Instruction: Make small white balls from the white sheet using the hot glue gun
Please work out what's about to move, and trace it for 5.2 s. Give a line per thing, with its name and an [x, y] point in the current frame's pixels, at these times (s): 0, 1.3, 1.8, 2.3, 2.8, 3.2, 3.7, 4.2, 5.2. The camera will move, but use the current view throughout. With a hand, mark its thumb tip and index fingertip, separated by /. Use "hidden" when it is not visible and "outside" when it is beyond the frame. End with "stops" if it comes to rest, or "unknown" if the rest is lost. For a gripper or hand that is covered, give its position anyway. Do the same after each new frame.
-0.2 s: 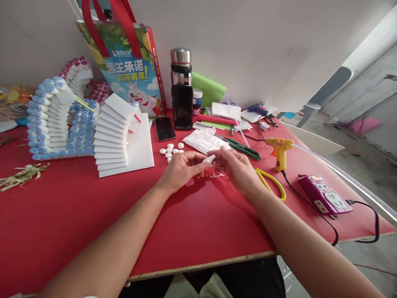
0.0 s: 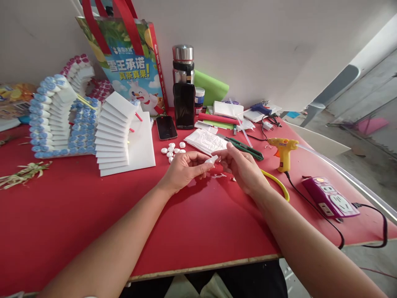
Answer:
left hand: [217, 164]/[214, 163] [218, 163]/[214, 164] [219, 163]/[209, 164] [217, 165]/[207, 166] [217, 165]/[207, 166] [213, 164]/[203, 167] [213, 163]/[202, 166] [206, 153]/[205, 156] [209, 155]/[207, 155]
right hand: [229, 144]/[214, 156] [217, 160]/[215, 164] [221, 161]/[212, 164] [221, 165]/[210, 165] [220, 167]/[209, 164] [219, 167]/[206, 163] [218, 169]/[205, 163] [221, 163]/[211, 150] [214, 169]/[205, 160]

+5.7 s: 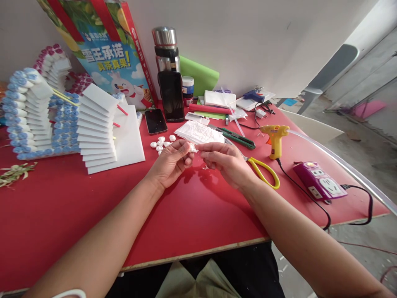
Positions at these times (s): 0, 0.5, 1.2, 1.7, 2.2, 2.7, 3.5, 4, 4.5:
small white piece of sheet (ball): [193, 148] [194, 147] [187, 143] [186, 143] [191, 147] [193, 147] [197, 152] [194, 147] [194, 147]
left hand: [193, 143]/[191, 148] [195, 145]/[191, 146] [187, 138]/[184, 146] [184, 137]/[183, 146] [189, 143]/[191, 144] [192, 144]/[192, 144] [204, 155]/[200, 152] [198, 149]/[196, 146] [196, 149]/[196, 145]
right hand: [204, 155]/[195, 148] [203, 157]/[195, 151] [204, 157]/[196, 147] [204, 148]/[207, 153] [204, 146]/[207, 154] [207, 145]/[205, 145] [200, 148]/[202, 153] [224, 152]/[222, 160] unknown

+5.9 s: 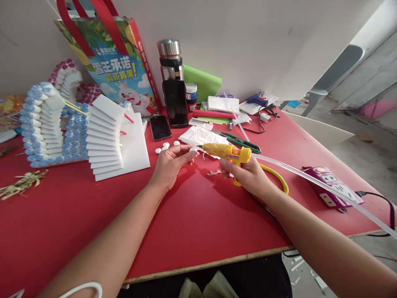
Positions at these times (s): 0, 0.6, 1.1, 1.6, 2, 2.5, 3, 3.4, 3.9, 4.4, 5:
yellow hot glue gun: [230, 154] [230, 155] [228, 155] [228, 155] [229, 155] [228, 155] [228, 155] [230, 155] [227, 156] [236, 151] [283, 142]
right hand: [221, 161]/[225, 173] [220, 162]/[228, 176] [220, 162]/[229, 175] [219, 163]/[230, 176] [220, 162]/[231, 175] [219, 163]/[231, 175] [219, 163]/[228, 175] [220, 163]/[230, 174] [219, 164]/[230, 176] [227, 157]/[236, 171] [270, 143]/[273, 153]

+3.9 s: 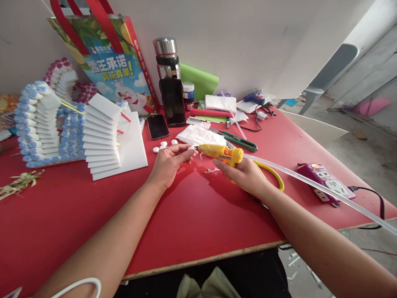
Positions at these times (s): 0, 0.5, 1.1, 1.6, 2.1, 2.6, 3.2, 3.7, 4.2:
yellow hot glue gun: [223, 154] [232, 148] [278, 140] [277, 142] stops
right hand: [215, 162]/[227, 173] [223, 154]/[232, 168] [266, 140]/[269, 150] [272, 159]/[278, 162] [210, 140]/[204, 140] [203, 145]/[200, 150] [202, 150]/[200, 152] [203, 151]/[199, 154] [205, 152]/[195, 154]

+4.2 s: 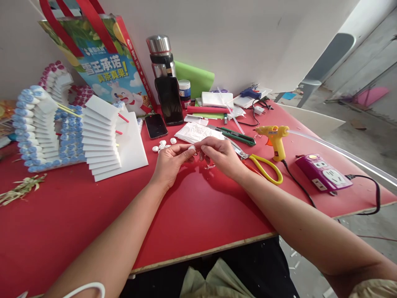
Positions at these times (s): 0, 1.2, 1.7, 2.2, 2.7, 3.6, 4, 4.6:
scissors with red and yellow handles: [254, 161] [254, 161] [254, 161] [254, 161] [254, 161] [250, 166] [259, 175] [227, 171]
small white piece of sheet (ball): [193, 147] [192, 151] [190, 147] [192, 149] [192, 148] [194, 146] [195, 146] [202, 157]
left hand: [196, 149]/[196, 147] [200, 153]/[195, 151] [195, 148]/[191, 145] [196, 150]/[192, 147] [193, 147]/[188, 146] [191, 149]/[190, 146] [192, 148]/[191, 145] [202, 156]/[200, 154]
right hand: [204, 149]/[194, 151] [203, 156]/[190, 154] [206, 151]/[194, 148] [202, 152]/[193, 152] [201, 148]/[199, 153] [258, 176]/[257, 167] [254, 185]/[256, 172] [217, 190]/[224, 163]

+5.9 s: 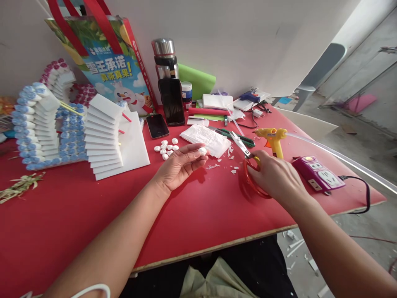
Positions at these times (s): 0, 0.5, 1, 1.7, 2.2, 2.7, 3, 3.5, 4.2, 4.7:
small white piece of sheet (ball): [202, 151] [197, 146] [197, 147] [198, 147] [199, 154] [203, 152] [203, 152] [204, 152] [189, 143] [173, 158]
left hand: [200, 155]/[201, 146] [199, 149]/[197, 139] [197, 147]/[197, 142] [201, 151]/[199, 141] [205, 155]/[207, 152] [205, 155]/[207, 150] [205, 154]/[206, 151] [206, 153]/[208, 147] [191, 143]/[191, 139] [178, 158]/[179, 158]
right hand: [246, 164]/[251, 158] [218, 144]/[216, 149] [227, 146]/[231, 153] [230, 154]/[234, 158] [201, 152]/[204, 159] [202, 150]/[205, 158] [203, 153]/[206, 158] [206, 145]/[205, 157] [209, 144]/[215, 153] [206, 161]/[205, 166]

